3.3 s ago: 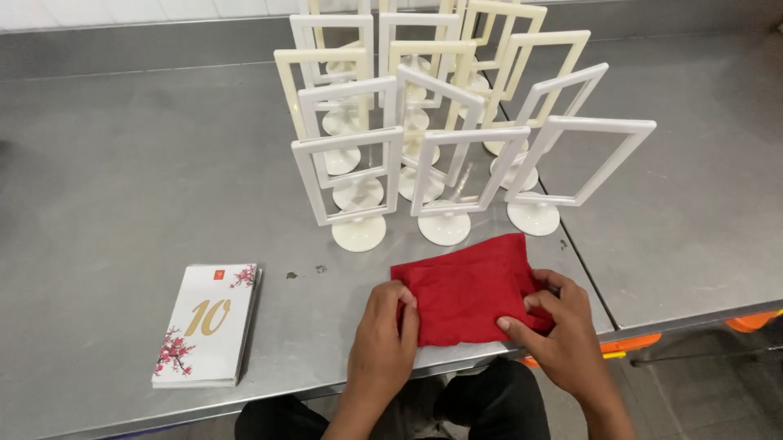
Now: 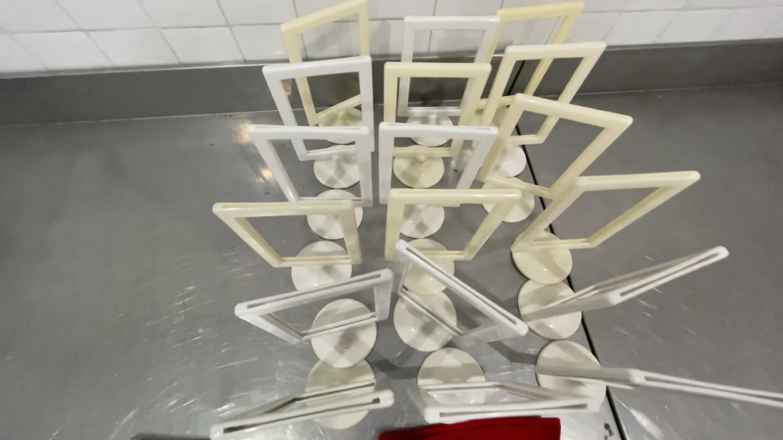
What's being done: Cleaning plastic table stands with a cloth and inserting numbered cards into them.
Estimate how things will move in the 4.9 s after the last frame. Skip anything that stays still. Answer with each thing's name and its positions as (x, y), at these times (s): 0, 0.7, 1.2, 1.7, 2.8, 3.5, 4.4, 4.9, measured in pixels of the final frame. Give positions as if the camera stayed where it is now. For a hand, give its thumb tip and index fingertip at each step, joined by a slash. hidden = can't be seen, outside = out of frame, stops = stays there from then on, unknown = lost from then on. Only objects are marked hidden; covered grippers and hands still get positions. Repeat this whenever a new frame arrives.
red cloth: (471, 430) (471, 430) (450, 430) (459, 434) (510, 417) outside (484, 404) (464, 437)
white plastic table stand: (316, 403) (316, 403) (316, 403) (316, 403) (329, 435) (346, 422) outside outside
right hand: (644, 434)/(635, 413) outside outside outside outside outside outside outside

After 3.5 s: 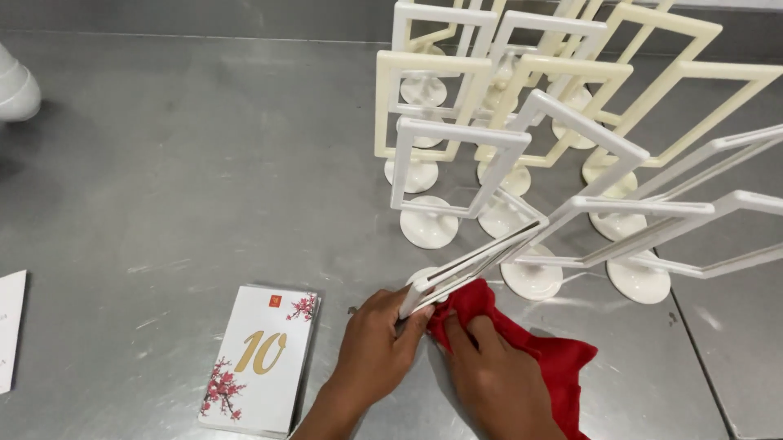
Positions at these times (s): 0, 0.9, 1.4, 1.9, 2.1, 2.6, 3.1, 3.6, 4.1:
red cloth: (529, 346) (550, 310) (528, 339) (517, 337) (528, 333) (557, 332) (568, 323) (571, 334) (542, 356)
white plastic table stand: (459, 271) (467, 291) (465, 292) (460, 288) (456, 286) (459, 295) (464, 293) (456, 303) (429, 304)
left hand: (425, 309)/(427, 313) (443, 336)/(446, 314) (445, 341)/(448, 322) (447, 342)/(447, 326) (436, 339)/(442, 326) (436, 341)/(443, 329) (436, 343)/(442, 333) (426, 339)/(429, 325) (412, 322)/(398, 293)
right hand: (457, 343)/(452, 315) (498, 338)/(483, 309) (469, 372)/(455, 348) (446, 387)/(430, 371) (471, 388)/(448, 365) (487, 371)/(466, 340) (501, 358)/(478, 333) (525, 378)/(510, 344) (490, 423)/(462, 387)

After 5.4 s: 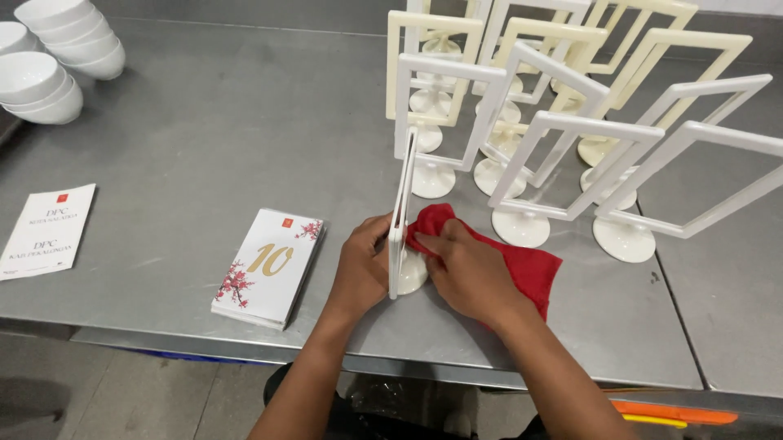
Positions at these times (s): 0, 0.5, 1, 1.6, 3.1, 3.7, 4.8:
red cloth: (508, 260) (504, 294) (496, 292) (519, 278) (511, 276) (487, 297) (503, 250)
left hand: (407, 225)/(411, 209) (399, 229)/(412, 211) (398, 230)/(408, 212) (395, 233)/(404, 211) (395, 232)/(404, 211) (394, 227)/(414, 212) (410, 217)/(422, 221)
right hand: (433, 261)/(417, 240) (428, 317)/(408, 286) (418, 314)/(402, 308) (444, 286)/(418, 264) (426, 282)/(412, 263) (389, 308)/(398, 308) (416, 253)/(405, 251)

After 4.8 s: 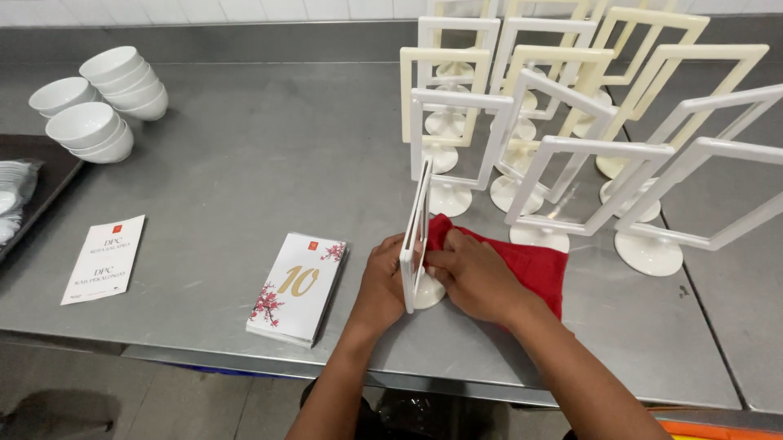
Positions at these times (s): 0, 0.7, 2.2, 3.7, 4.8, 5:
red cloth: (516, 266) (506, 316) (428, 366) (434, 358) (425, 292) (419, 311)
white plastic table stand: (418, 244) (419, 245) (420, 236) (419, 249) (413, 209) (411, 205)
left hand: (422, 240)/(434, 242) (415, 250)/(429, 264) (416, 251)/(423, 243) (426, 258)/(413, 279) (413, 226)/(414, 153) (387, 233)/(415, 154)
right hand: (432, 272)/(421, 270) (413, 328)/(415, 330) (415, 315)/(419, 306) (454, 340)/(451, 296) (430, 213)/(425, 174) (423, 278)/(417, 237)

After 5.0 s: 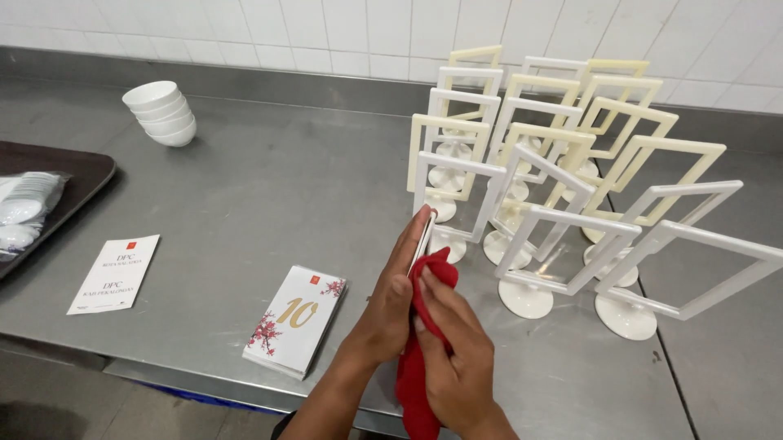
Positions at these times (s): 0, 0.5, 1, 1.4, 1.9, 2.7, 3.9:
red cloth: (416, 348) (418, 334) (431, 332) (422, 330) (462, 344) (450, 345) (415, 326)
white plastic table stand: (420, 254) (409, 276) (414, 274) (415, 264) (409, 291) (407, 295) (404, 287)
left hand: (399, 278)/(426, 210) (416, 280)/(429, 216) (419, 282)/(426, 217) (415, 287)/(429, 215) (401, 276)/(430, 219) (391, 289)/(431, 225) (390, 279)/(425, 222)
right hand: (422, 318)/(420, 280) (437, 263)/(433, 226) (451, 261)/(434, 258) (443, 266)/(432, 283) (516, 311)/(499, 298) (466, 281)/(461, 254) (437, 286)/(445, 237)

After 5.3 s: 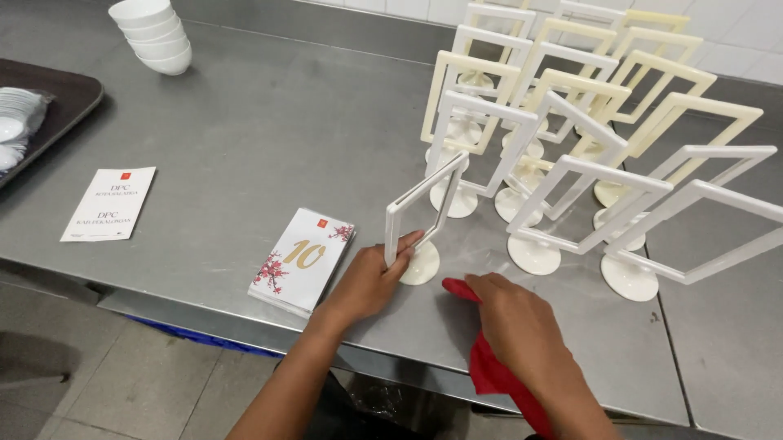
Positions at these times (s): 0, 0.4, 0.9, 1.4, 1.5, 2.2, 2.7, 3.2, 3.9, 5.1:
red cloth: (489, 357) (499, 295) (488, 306) (422, 324) (412, 325) (408, 333) (409, 337) (442, 314) (417, 358) (421, 290)
white plastic table stand: (422, 220) (424, 216) (427, 217) (427, 210) (423, 207) (423, 214) (425, 218) (424, 221) (424, 217) (421, 202)
left hand: (408, 251)/(422, 231) (408, 249)/(420, 228) (413, 253)/(422, 231) (404, 275)/(416, 238) (407, 273)/(414, 248) (401, 267)/(408, 268) (393, 272)/(405, 272) (416, 272)/(415, 239) (415, 269)/(415, 257) (409, 266)/(417, 263)
right hand: (497, 304)/(460, 279) (442, 271)/(431, 256) (415, 301)/(400, 287) (406, 258)/(406, 251) (393, 255)/(402, 250) (398, 275)/(408, 282) (401, 278)/(409, 285) (465, 238)/(461, 227) (412, 297)/(395, 277) (401, 205)/(385, 202)

